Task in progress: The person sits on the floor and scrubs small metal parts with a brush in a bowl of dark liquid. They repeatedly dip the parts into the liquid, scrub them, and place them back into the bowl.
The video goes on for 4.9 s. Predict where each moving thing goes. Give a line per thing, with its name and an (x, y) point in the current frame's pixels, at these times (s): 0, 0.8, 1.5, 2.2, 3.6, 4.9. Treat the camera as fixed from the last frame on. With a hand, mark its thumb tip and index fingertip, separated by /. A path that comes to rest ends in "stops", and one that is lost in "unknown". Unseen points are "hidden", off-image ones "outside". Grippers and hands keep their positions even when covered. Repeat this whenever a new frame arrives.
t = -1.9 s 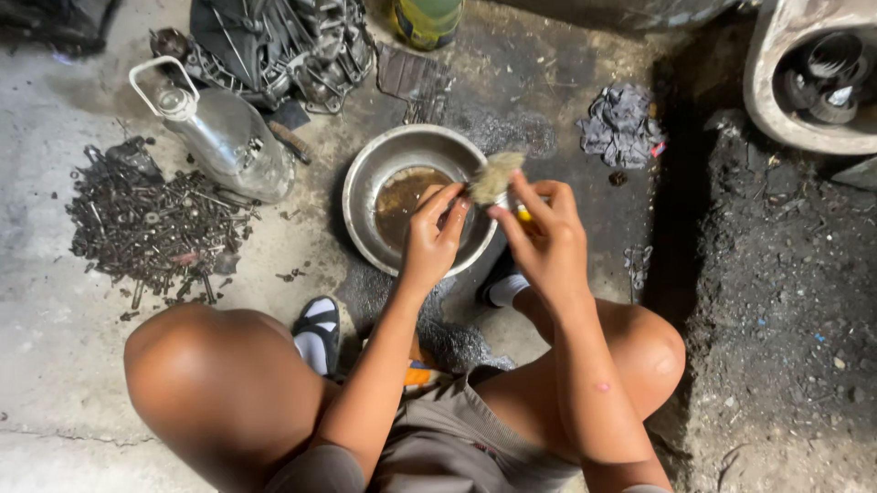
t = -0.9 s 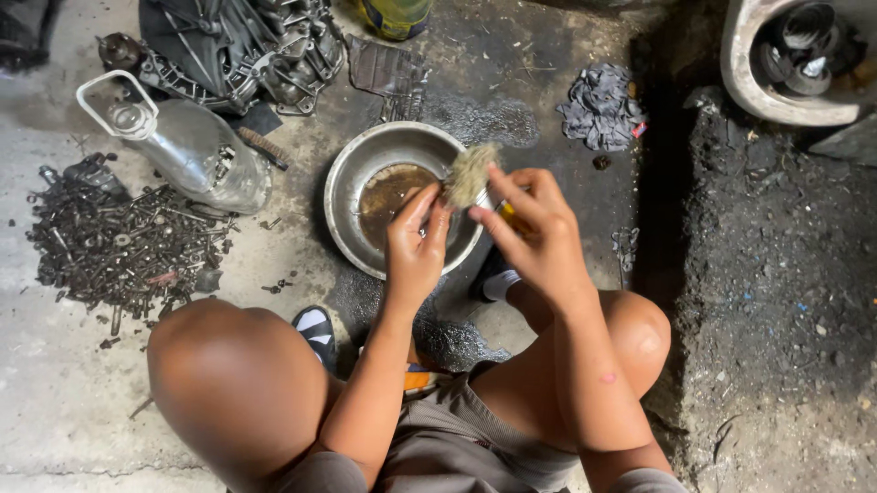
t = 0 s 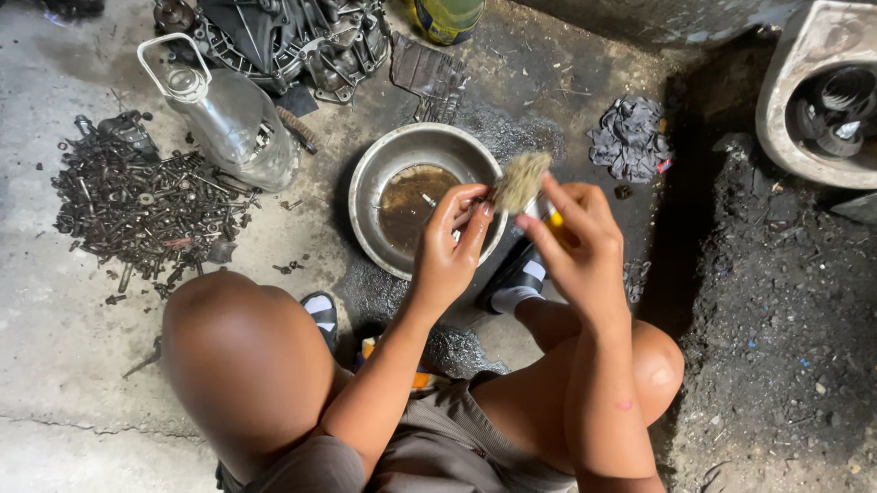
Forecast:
yellow-handled paintbrush: (533, 197) (499, 198) (426, 218) (473, 184) (516, 109) (551, 121)
spark plug: (480, 203) (460, 194) (408, 217) (441, 177) hidden hidden
left hand: (487, 208)/(487, 190) (444, 187)/(459, 193) (416, 216)/(413, 216) (439, 152)/(446, 156) (270, 65)/(261, 61) unknown
right hand: (536, 213)/(559, 173) (489, 217)/(505, 182) (416, 224)/(415, 206) (473, 199)/(474, 171) (512, 142)/(525, 97) (547, 146)/(557, 101)

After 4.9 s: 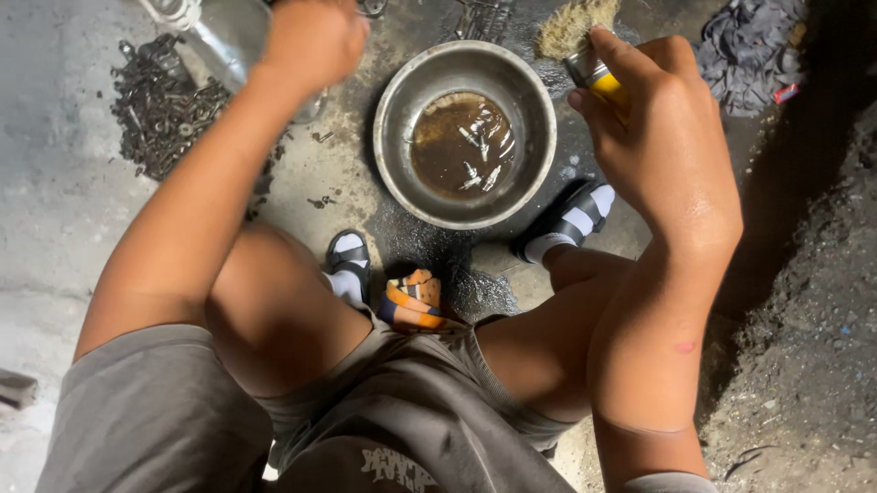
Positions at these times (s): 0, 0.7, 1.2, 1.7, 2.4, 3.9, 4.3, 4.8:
yellow-handled paintbrush: (585, 62) (677, 96) (637, 97) (617, 95) (538, 133) (489, 177) (488, 162) (488, 169)
spark plug: hidden hidden (472, 205) (452, 188) (443, 169) (440, 148) (446, 155) (448, 134)
right hand: (575, 98)/(597, 32) (678, 137)/(690, 83) (643, 149)/(642, 90) (626, 134)/(629, 78) (540, 177)/(543, 116) (486, 203)/(501, 153) (487, 195)/(503, 147) (495, 198)/(507, 151)

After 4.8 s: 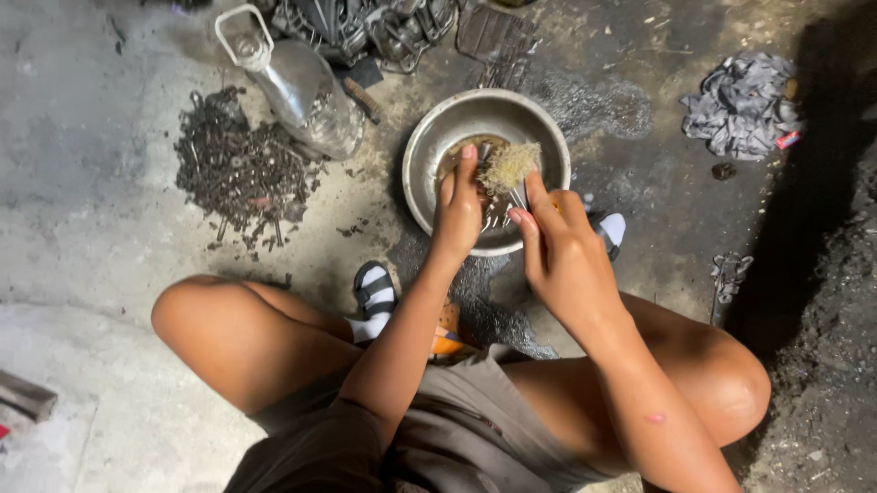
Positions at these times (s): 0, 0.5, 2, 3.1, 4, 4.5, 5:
yellow-handled paintbrush: (518, 183) (534, 170) (524, 177) (563, 144) (583, 131) (554, 152) (579, 143)
spark plug: (480, 160) (477, 162) (478, 164) (489, 144) (489, 142) (500, 150) (504, 149)
left hand: (463, 150)/(485, 182) (466, 158)/(493, 182) (460, 150)/(479, 181) (482, 160)/(498, 151) (484, 162)/(493, 131) (496, 163)/(506, 135) (492, 166)/(504, 141)
right hand: (525, 209)/(535, 168) (526, 207)/(542, 164) (524, 203)/(539, 156) (534, 191)/(557, 138) (559, 175)/(586, 122) (578, 173)/(588, 133) (580, 173)/(590, 138)

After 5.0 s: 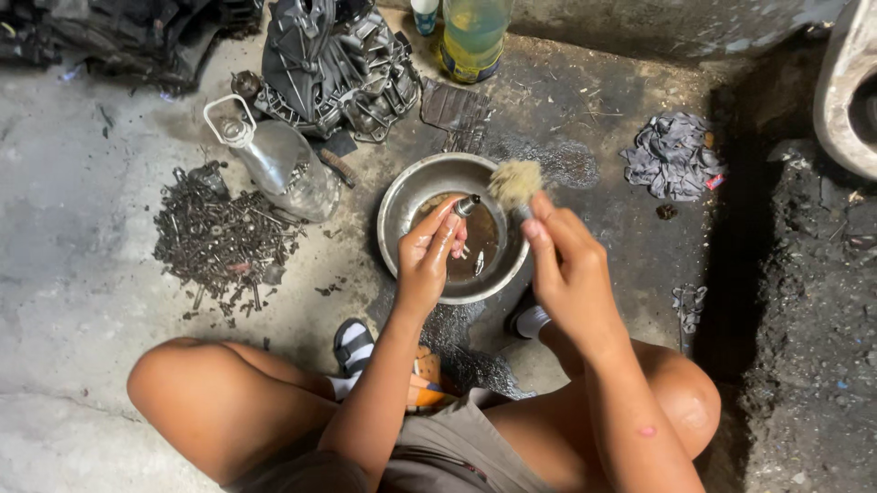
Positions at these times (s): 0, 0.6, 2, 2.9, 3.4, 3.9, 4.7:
yellow-handled paintbrush: (521, 200) (520, 206) (511, 200) (510, 217) (516, 211) (523, 215) (492, 271)
spark plug: (462, 208) (468, 224) (458, 211) (454, 226) (466, 228) (463, 224) (484, 171)
left hand: (453, 223)/(462, 201) (468, 234)/(469, 211) (461, 219)/(458, 204) (464, 234)/(458, 215) (455, 215)/(468, 241) (458, 213)/(473, 225) (472, 167)/(491, 177)
right hand: (524, 224)/(529, 195) (526, 230)/(533, 196) (514, 232)/(525, 185) (513, 241)/(526, 197) (503, 249)/(511, 201) (518, 244)/(530, 197) (498, 299)/(498, 261)

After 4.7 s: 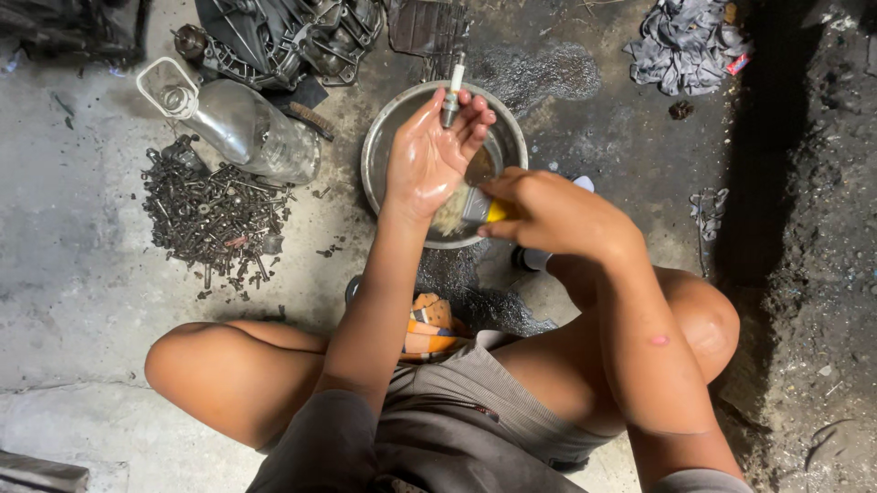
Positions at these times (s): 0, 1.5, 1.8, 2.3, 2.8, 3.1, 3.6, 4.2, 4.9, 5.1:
yellow-handled paintbrush: (476, 208) (498, 134) (499, 128) (452, 157) (519, 112) (504, 120) (471, 141) (481, 130) (481, 132) (472, 143)
spark plug: (452, 93) (440, 161) (433, 159) (423, 136) (450, 148) (437, 129) (425, 138) (416, 142) (428, 142) (424, 135)
left hand: (437, 90)/(461, 98) (433, 135)/(445, 170) (431, 132)/(430, 175) (408, 129)/(437, 153) (436, 142)/(468, 147) (430, 136)/(446, 129) (416, 144)/(431, 119) (401, 126)/(429, 156) (410, 130)/(436, 153) (407, 133)/(428, 143)
right hand: (484, 238)/(481, 196) (491, 163)/(513, 99) (488, 160)/(518, 93) (467, 185)/(474, 132) (514, 143)/(539, 89) (501, 150)/(526, 96) (475, 172)/(494, 106) (470, 168)/(496, 106) (483, 165)/(499, 120) (483, 164)/(496, 118)

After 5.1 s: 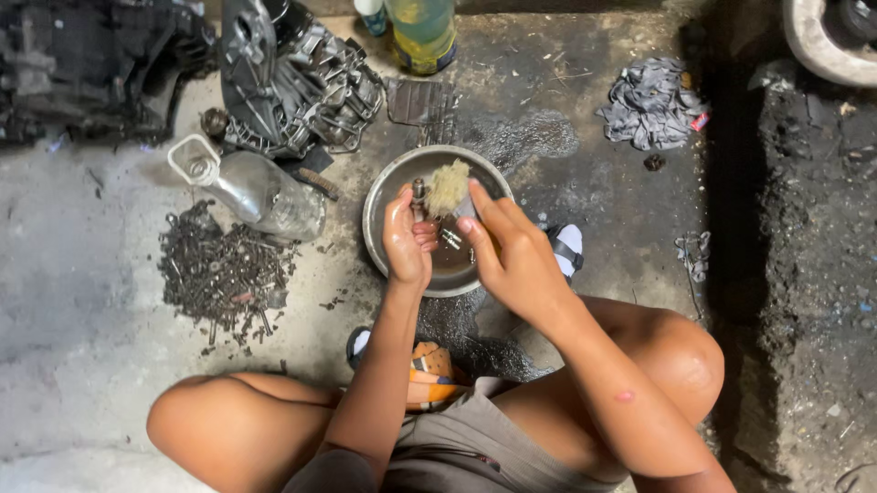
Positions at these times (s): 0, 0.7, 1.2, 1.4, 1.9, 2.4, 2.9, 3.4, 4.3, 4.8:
yellow-handled paintbrush: (459, 201) (449, 207) (460, 204) (453, 196) (444, 217) (467, 182) (448, 193) (441, 217) (443, 203) (462, 186)
left hand: (403, 194)/(422, 202) (395, 193)/(425, 203) (395, 184)/(426, 190) (392, 176)/(421, 207) (401, 199)/(428, 199) (409, 186)/(429, 183) (411, 184)/(424, 190) (406, 183)/(432, 185) (407, 182)/(431, 168) (411, 179)/(440, 180)

